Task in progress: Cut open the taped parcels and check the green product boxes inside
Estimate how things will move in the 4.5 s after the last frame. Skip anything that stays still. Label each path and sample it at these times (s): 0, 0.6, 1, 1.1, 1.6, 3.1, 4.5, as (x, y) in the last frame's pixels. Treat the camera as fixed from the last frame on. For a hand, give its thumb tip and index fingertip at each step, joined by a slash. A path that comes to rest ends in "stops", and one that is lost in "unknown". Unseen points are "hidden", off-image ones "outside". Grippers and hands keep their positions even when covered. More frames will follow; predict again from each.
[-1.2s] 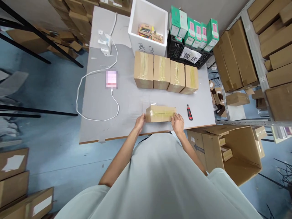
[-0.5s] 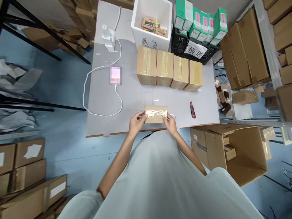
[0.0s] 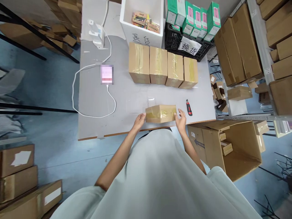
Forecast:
taped cardboard parcel: (161, 114) (153, 114) (150, 114) (150, 114) (158, 112) (164, 113) (158, 114)
row of four taped parcels: (163, 66) (163, 66) (163, 66) (163, 66) (163, 66) (163, 66) (177, 68)
left hand: (147, 111)/(147, 114) (140, 114)/(139, 113) (136, 113)/(136, 114) (135, 112)/(137, 114) (147, 112)/(146, 114) (154, 113)/(152, 113) (152, 68)/(148, 72)
right hand: (174, 112)/(174, 109) (168, 111)/(166, 108) (161, 117)/(159, 111) (160, 117)/(160, 111) (166, 111)/(168, 108) (176, 114)/(176, 112) unknown

